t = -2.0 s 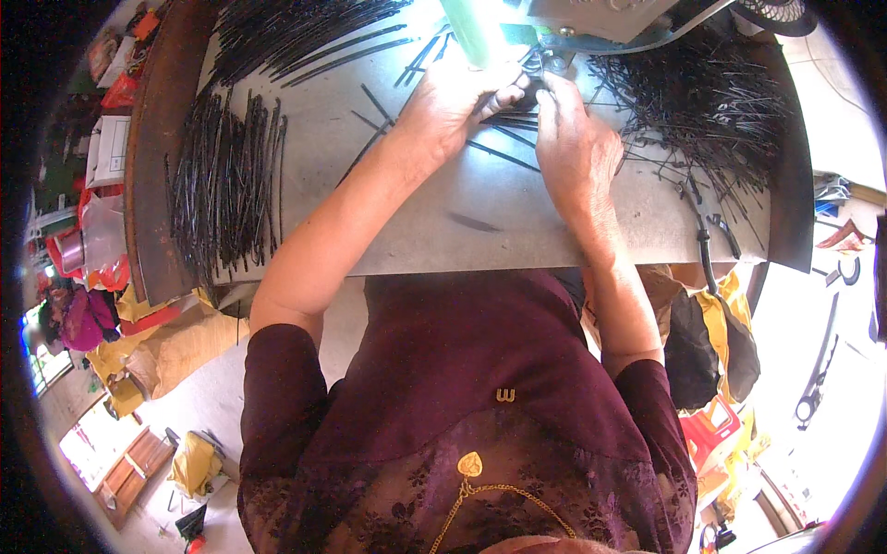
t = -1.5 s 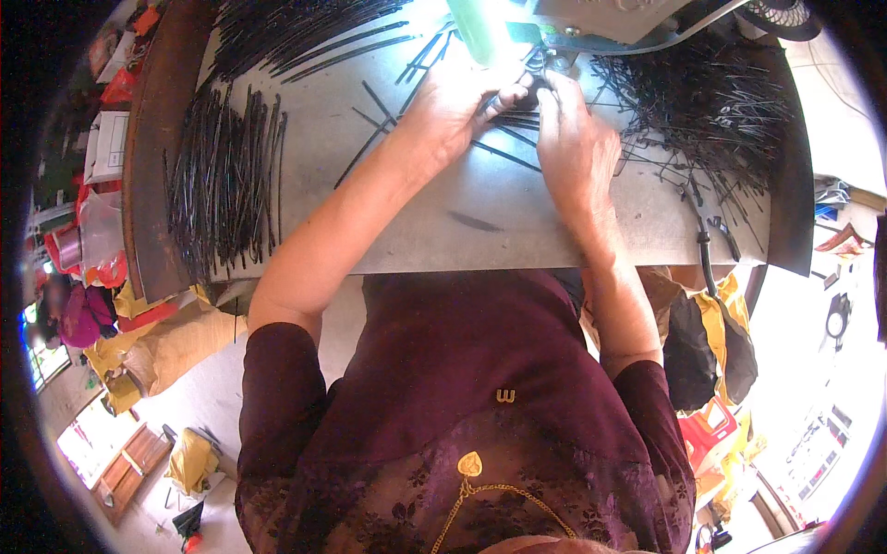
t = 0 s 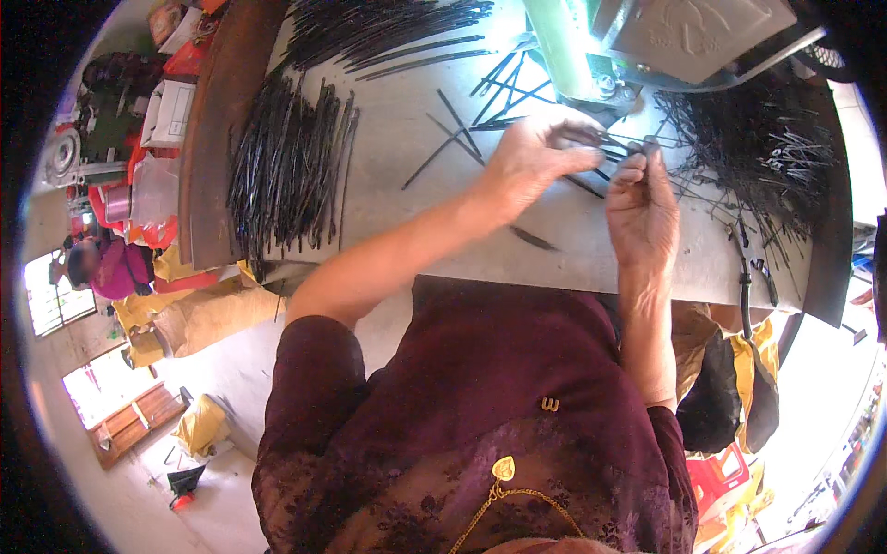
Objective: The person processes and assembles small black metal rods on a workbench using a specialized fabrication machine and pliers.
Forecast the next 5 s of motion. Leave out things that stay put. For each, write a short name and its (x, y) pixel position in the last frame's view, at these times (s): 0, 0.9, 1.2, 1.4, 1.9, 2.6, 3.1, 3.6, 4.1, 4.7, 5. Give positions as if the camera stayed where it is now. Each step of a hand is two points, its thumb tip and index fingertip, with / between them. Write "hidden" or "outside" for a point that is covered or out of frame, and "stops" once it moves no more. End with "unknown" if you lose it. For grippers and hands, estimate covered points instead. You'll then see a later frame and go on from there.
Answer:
black folding metal rib assembly: hidden (519, 161) (542, 164) (544, 160) (540, 160) (555, 163) (535, 160) (574, 169) (563, 172) (578, 178) (575, 154)
short black metal link rod: (618, 144) (630, 147) (615, 137) (619, 135) (616, 134) (617, 125) (625, 132) (608, 122) (612, 131) (618, 129) hidden
left hand: (590, 142)/(594, 138) (571, 90)/(578, 85) (592, 100)/(595, 86) (594, 97)/(598, 84) (593, 96)/(595, 81) (596, 89)/(598, 77) (596, 97)/(593, 85) (580, 163)/(583, 129) (568, 166)/(573, 136) (579, 177)/(589, 150) (576, 165)/(591, 135)
right hand: (661, 158)/(650, 141) (633, 121)/(619, 122) (620, 108)/(607, 109) (621, 110)/(610, 110) (619, 109)/(608, 109) (615, 106)/(608, 111) (618, 103)/(610, 108) (590, 116)/(586, 110) (603, 127)/(599, 116) (605, 134)/(601, 128) (609, 139)/(607, 139)

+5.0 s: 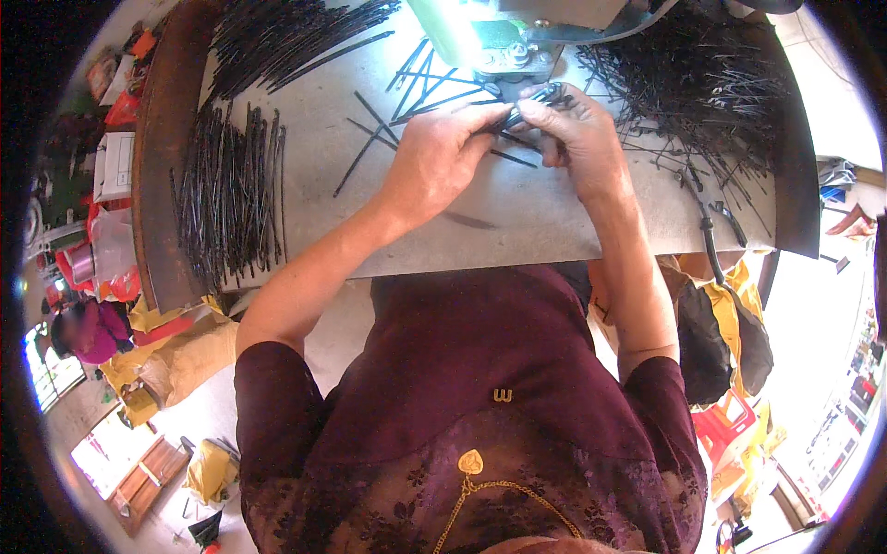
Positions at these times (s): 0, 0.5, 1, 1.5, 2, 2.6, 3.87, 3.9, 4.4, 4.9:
black folding metal rib assembly: (496, 127) (503, 48) (502, 46) (502, 46) (502, 47) (511, 46) (458, 145) (455, 145) (466, 133) (465, 138)
thin black wire rod: hidden hidden hidden hidden hidden hidden (563, 106) (550, 101) (540, 156) (539, 157)
left hand: (499, 138)/(510, 105) (463, 49)/(459, 38) (467, 47)/(465, 39) (466, 47)/(460, 32) (468, 55)/(469, 39) (467, 53)/(459, 33) (460, 56)/(467, 53) (475, 57)/(482, 56) (503, 55)/(507, 48) (506, 57)/(514, 50)
right hand: (528, 105)/(529, 106) (590, 67)/(576, 63) (590, 67)/(577, 61) (588, 65)/(575, 59) (588, 68)/(574, 60) (595, 51)/(575, 49) (594, 131)/(595, 117) (572, 121)/(577, 108) (528, 62)/(522, 73) (531, 58)/(523, 63)

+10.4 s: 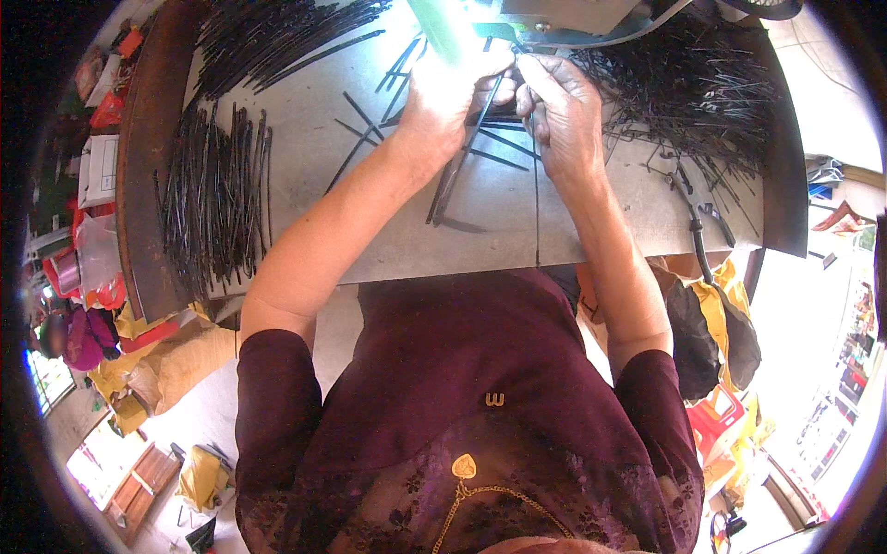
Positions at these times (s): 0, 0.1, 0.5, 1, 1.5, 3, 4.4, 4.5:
black folding metal rib assembly: (464, 147) (464, 147) (453, 145) (452, 143) (496, 160) (498, 144) hidden hidden
thin black wire rod: (536, 161) (536, 161) (546, 160) (542, 158) (552, 169) (542, 154) hidden hidden
left hand: (504, 55)/(509, 54) (507, 63)/(496, 51) (505, 59)/(495, 44) (501, 55)/(502, 53) (508, 84)/(509, 80) (509, 66)/(500, 55) (284, 95)/(277, 72) (379, 128)/(383, 114)
right hand: (531, 64)/(519, 67) (531, 62)/(518, 67) (529, 61)/(518, 67) (523, 60)/(516, 72) (536, 81)/(522, 87) (530, 73)/(517, 73) (598, 132)/(601, 115) (588, 127)/(593, 115)

